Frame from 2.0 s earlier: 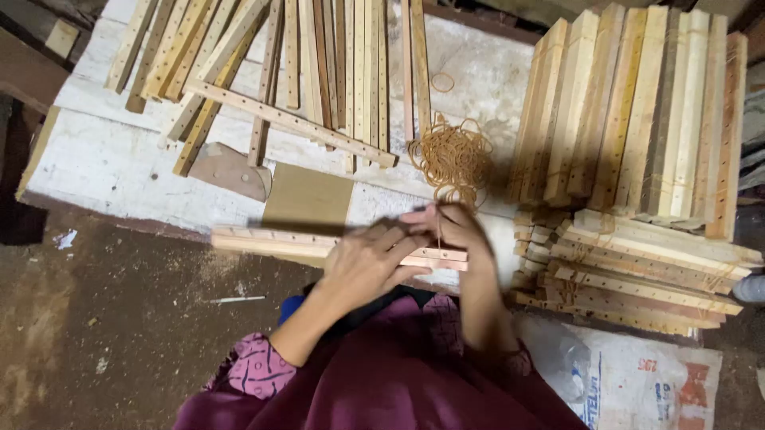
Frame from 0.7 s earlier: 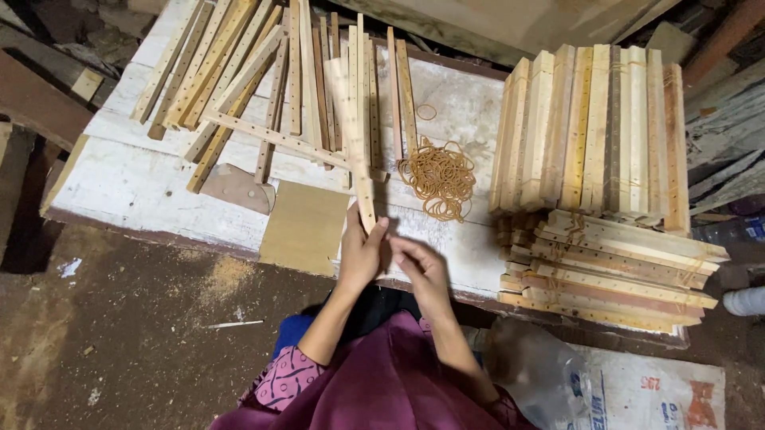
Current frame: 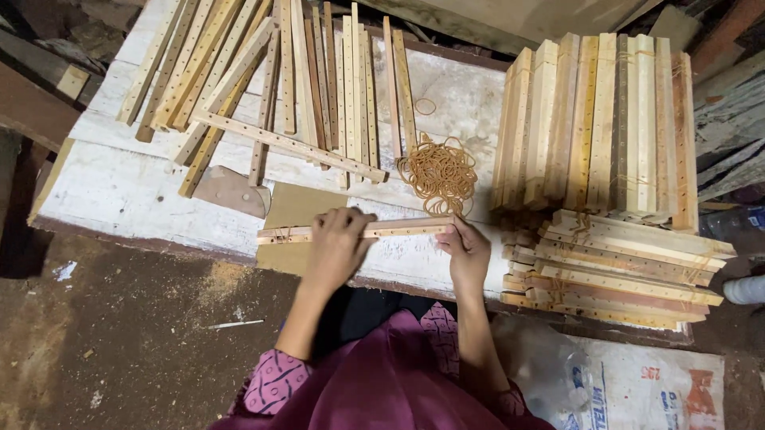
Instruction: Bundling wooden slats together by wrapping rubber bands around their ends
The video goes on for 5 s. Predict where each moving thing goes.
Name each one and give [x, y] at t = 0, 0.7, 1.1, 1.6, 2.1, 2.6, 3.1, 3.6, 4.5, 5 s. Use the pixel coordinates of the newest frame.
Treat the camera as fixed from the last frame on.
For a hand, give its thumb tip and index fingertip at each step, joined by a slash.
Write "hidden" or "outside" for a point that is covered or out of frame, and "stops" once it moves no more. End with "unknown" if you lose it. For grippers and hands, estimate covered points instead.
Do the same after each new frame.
pinkish pair of drilled wooden slats: [356, 231] [359, 230] [361, 230] [361, 239] [358, 258] [342, 276] [430, 257] [671, 269] [655, 265] [632, 255]
tan rubber band: [282, 235] [285, 234] [282, 235] [277, 243] [271, 284] [262, 315] hidden hidden hidden hidden
left hand: [375, 242]/[375, 222] [398, 245]/[395, 226] [405, 245]/[398, 225] [406, 250]/[406, 230] [408, 257]/[421, 230] [394, 272]/[391, 240] [419, 272]/[418, 249] [606, 244]/[610, 246] [567, 267]/[575, 251] [277, 174]/[248, 148]
right hand: [449, 228]/[453, 214] [450, 202]/[455, 202] [485, 202]/[477, 201] [433, 249]/[438, 236] [482, 239]/[467, 219] [439, 249]/[434, 214] [521, 267]/[525, 258] [759, 290]/outside [711, 275]/[749, 292] [354, 177]/[360, 151]

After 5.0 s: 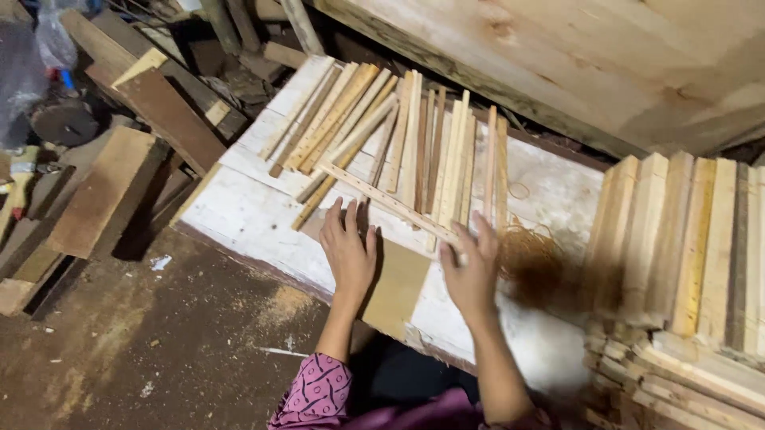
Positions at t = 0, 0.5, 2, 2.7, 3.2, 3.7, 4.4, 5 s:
pale pair of drilled wooden slats: [390, 204] [403, 182] [459, 179] [435, 274] [428, 294] [426, 293] [423, 293] [431, 291]
tan rubber band: hidden hidden hidden hidden hidden hidden [541, 293] [515, 303]
left hand: [375, 230]/[358, 204] [390, 231]/[397, 221] [431, 254]/[428, 213] [389, 284]/[398, 265] [428, 309]/[424, 282] [493, 322]/[488, 300] [490, 322]/[486, 301] [504, 317]/[500, 295]
right hand: [442, 248]/[454, 226] [438, 230]/[439, 214] [431, 222]/[433, 213] [503, 285]/[523, 261] [499, 324]/[518, 302] [525, 310]/[527, 300] [547, 288]/[554, 288] [499, 310]/[509, 293]

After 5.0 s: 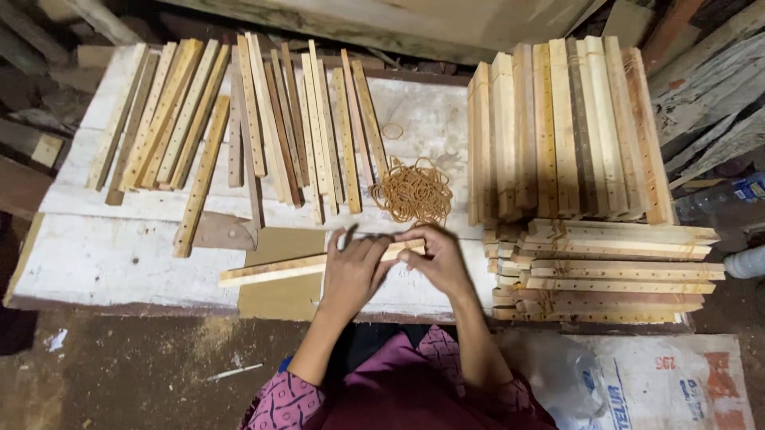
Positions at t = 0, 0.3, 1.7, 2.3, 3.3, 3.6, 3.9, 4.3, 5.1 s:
pale pair of drilled wooden slats: [323, 263] [314, 270] [305, 206] [396, 188] [326, 262] [323, 260] stops
tan rubber band: [410, 242] [390, 246] hidden [434, 129] [245, 277] stops
left hand: [399, 261]/[390, 241] [384, 244]/[375, 221] [383, 249]/[359, 247] [381, 243]/[365, 220] [386, 261]/[382, 243] [384, 258]/[380, 239] [389, 251]/[382, 233] [396, 232]/[394, 221] [382, 216]/[387, 215]
right hand: [397, 255]/[403, 235] [379, 285]/[389, 270] [410, 245]/[413, 234] [398, 245]/[398, 220] [419, 226]/[421, 219] [408, 202]/[398, 194] [417, 208]/[407, 203] [413, 213]/[409, 208] [460, 237]/[453, 244]

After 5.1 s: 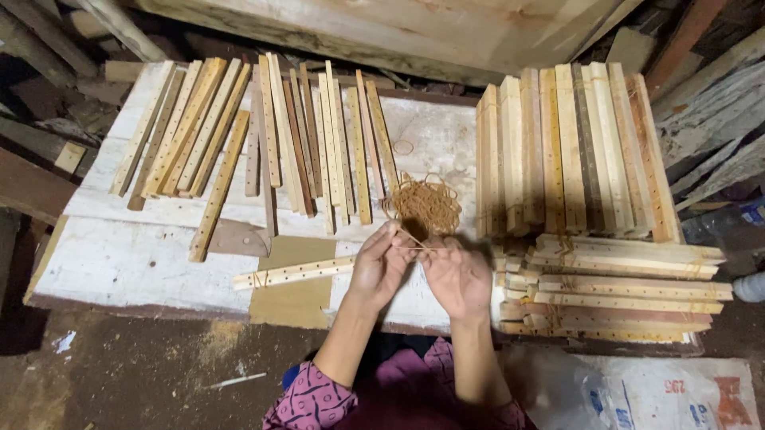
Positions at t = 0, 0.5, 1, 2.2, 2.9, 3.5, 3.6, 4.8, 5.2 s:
pale pair of drilled wooden slats: [331, 268] [331, 268] [331, 268] [319, 288] [384, 286] [630, 268] [629, 268] hidden hidden
yellow and brown pair of drilled slats: [220, 186] [220, 186] [220, 186] [220, 186] [220, 186] [220, 186] [220, 186] [220, 186] [224, 171]
tan rubber band: [259, 279] [259, 279] [258, 280] [224, 291] [294, 293] hidden hidden hidden hidden
tan rubber band: [417, 244] [428, 252] [433, 247] [415, 280] hidden hidden hidden hidden hidden
left hand: [392, 228]/[397, 227] [418, 255]/[419, 256] [408, 270]/[393, 233] [404, 298]/[396, 276] [433, 302]/[421, 275] [567, 278]/[574, 258] [571, 280]/[577, 257] [235, 229]/[208, 214] [222, 228]/[209, 217]
right hand: [468, 251]/[461, 258] [467, 249]/[465, 245] [437, 248]/[449, 217] [405, 256]/[395, 244] [486, 289]/[496, 265] [743, 286]/outside [737, 276]/[757, 262] [342, 202]/[336, 192] [256, 195]/[258, 184]

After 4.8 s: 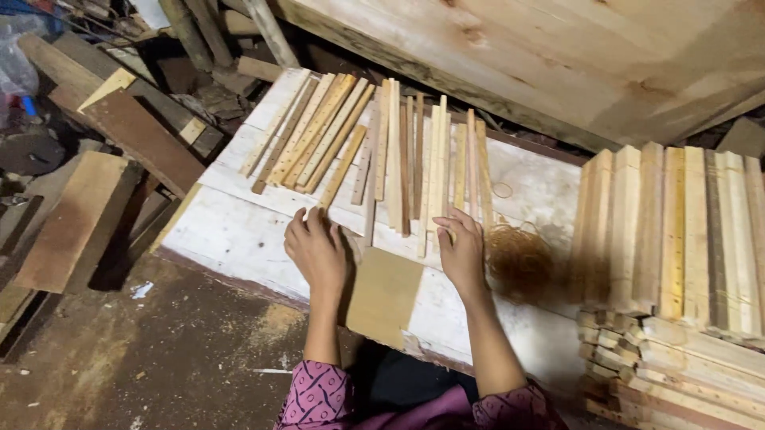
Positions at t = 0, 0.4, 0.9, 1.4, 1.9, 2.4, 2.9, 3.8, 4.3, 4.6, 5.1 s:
yellow and brown pair of drilled slats: [338, 174] [340, 177] [353, 185] [355, 199] [414, 257] [430, 292] [426, 292] [420, 290] stops
tan rubber band: hidden hidden hidden hidden hidden hidden hidden hidden [528, 302] [534, 300] [556, 290]
left hand: [336, 230]/[318, 212] [324, 227]/[316, 214] [344, 239]/[326, 214] [363, 233]/[350, 228] [367, 285]/[373, 264] [385, 302]/[393, 283] [485, 313]/[483, 286] [481, 303]/[480, 286] [483, 304]/[483, 283] [501, 303]/[496, 290] [534, 289]/[548, 263]
right hand: [439, 230]/[435, 219] [360, 204]/[364, 195] [353, 210]/[371, 194] [343, 266]/[361, 239] [463, 242]/[495, 227] [520, 310]/[522, 290] [528, 311]/[532, 304] [515, 314]/[521, 311] [531, 301]/[538, 298] [541, 296]/[546, 293] [567, 294]/[566, 291]

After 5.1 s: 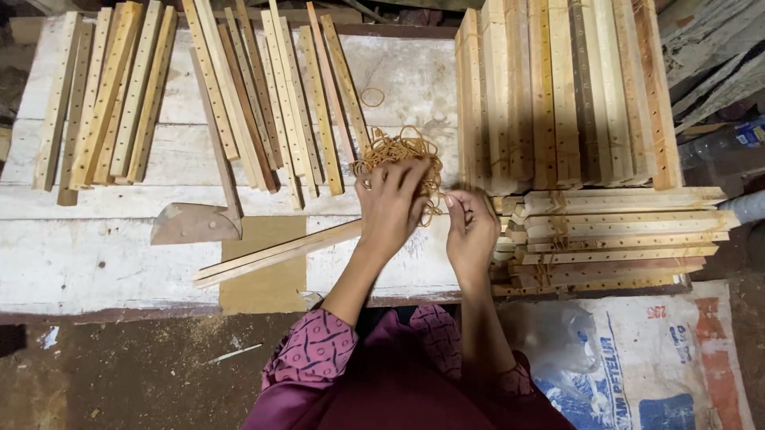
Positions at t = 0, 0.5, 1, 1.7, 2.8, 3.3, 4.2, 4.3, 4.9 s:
yellow and brown pair of drilled slats: [296, 247] [296, 247] [296, 247] [284, 266] [273, 227] [327, 141] [287, 249] [285, 251] [279, 249]
tan rubber band: [438, 197] [433, 211] [421, 215] [355, 262] hidden hidden [207, 268] [201, 271] [203, 265]
left hand: [424, 199]/[428, 168] [424, 216]/[424, 212] [400, 227]/[388, 200] [346, 228]/[332, 209] [365, 249]/[337, 226] [339, 231]/[326, 215] [305, 263]/[293, 233] [334, 251]/[324, 222] [403, 242]/[392, 221]
right hand: [449, 197]/[447, 195] [461, 199]/[455, 203] [432, 215]/[441, 206] [378, 287]/[381, 306] [382, 233]/[390, 210] [359, 245]/[360, 225] [375, 188]/[380, 179] [372, 185]/[374, 180] [425, 236]/[422, 231]

